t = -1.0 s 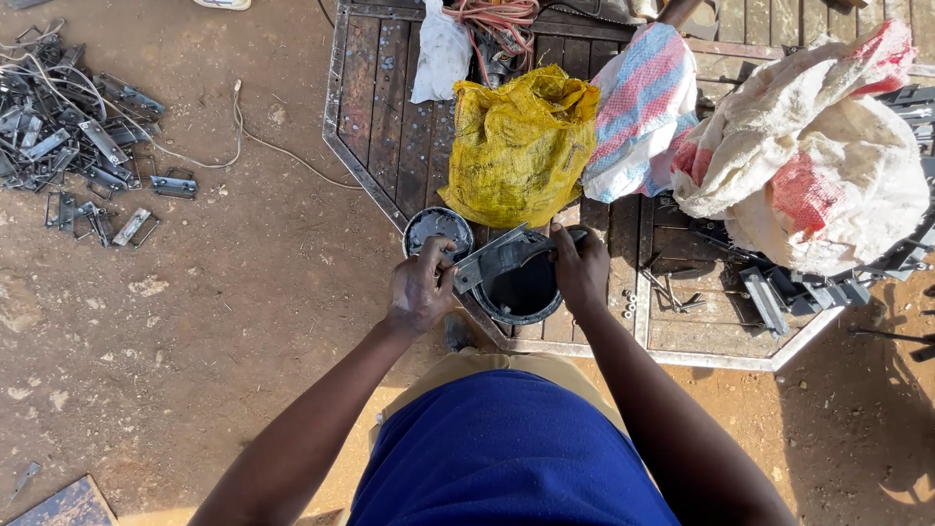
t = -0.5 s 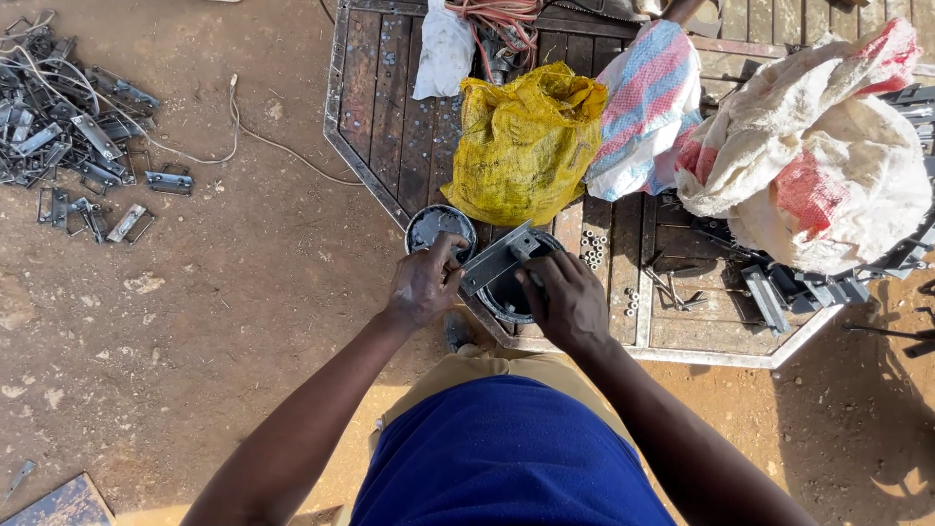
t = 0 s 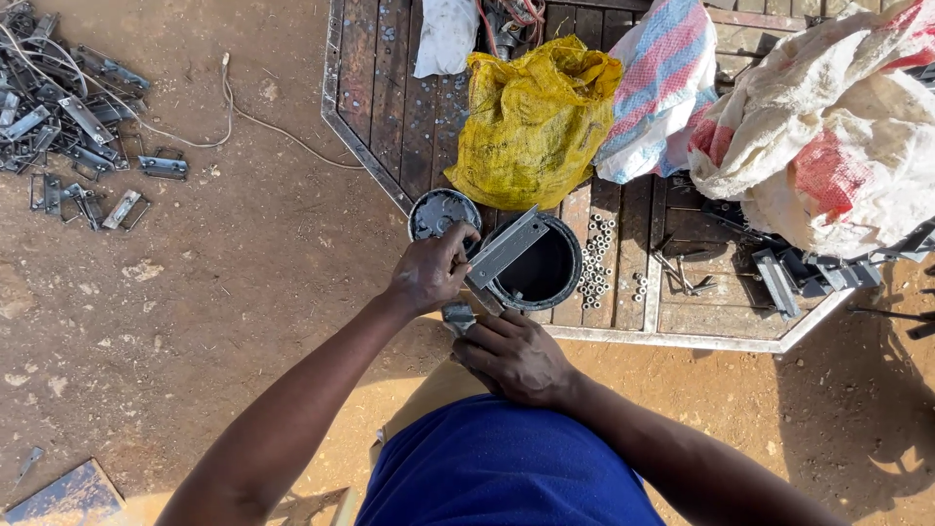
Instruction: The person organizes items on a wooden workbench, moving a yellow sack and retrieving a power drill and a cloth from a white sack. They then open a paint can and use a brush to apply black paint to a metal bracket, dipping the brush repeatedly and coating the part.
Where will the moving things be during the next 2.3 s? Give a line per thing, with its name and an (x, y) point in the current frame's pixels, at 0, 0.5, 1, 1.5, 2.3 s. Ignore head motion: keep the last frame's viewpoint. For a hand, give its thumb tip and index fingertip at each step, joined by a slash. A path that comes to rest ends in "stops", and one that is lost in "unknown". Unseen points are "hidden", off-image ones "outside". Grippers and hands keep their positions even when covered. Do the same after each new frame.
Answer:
black paint brush: (470, 332) (494, 313) (540, 259) (595, 244) (562, 258)
left hand: (463, 267)/(475, 240) (462, 265)/(473, 239) (462, 270)/(471, 242) (461, 270)/(465, 243) (461, 265)/(465, 256)
right hand: (459, 354)/(465, 353) (472, 337)/(479, 334) (557, 238)/(553, 244) (622, 227)/(621, 240) (549, 254)/(554, 252)

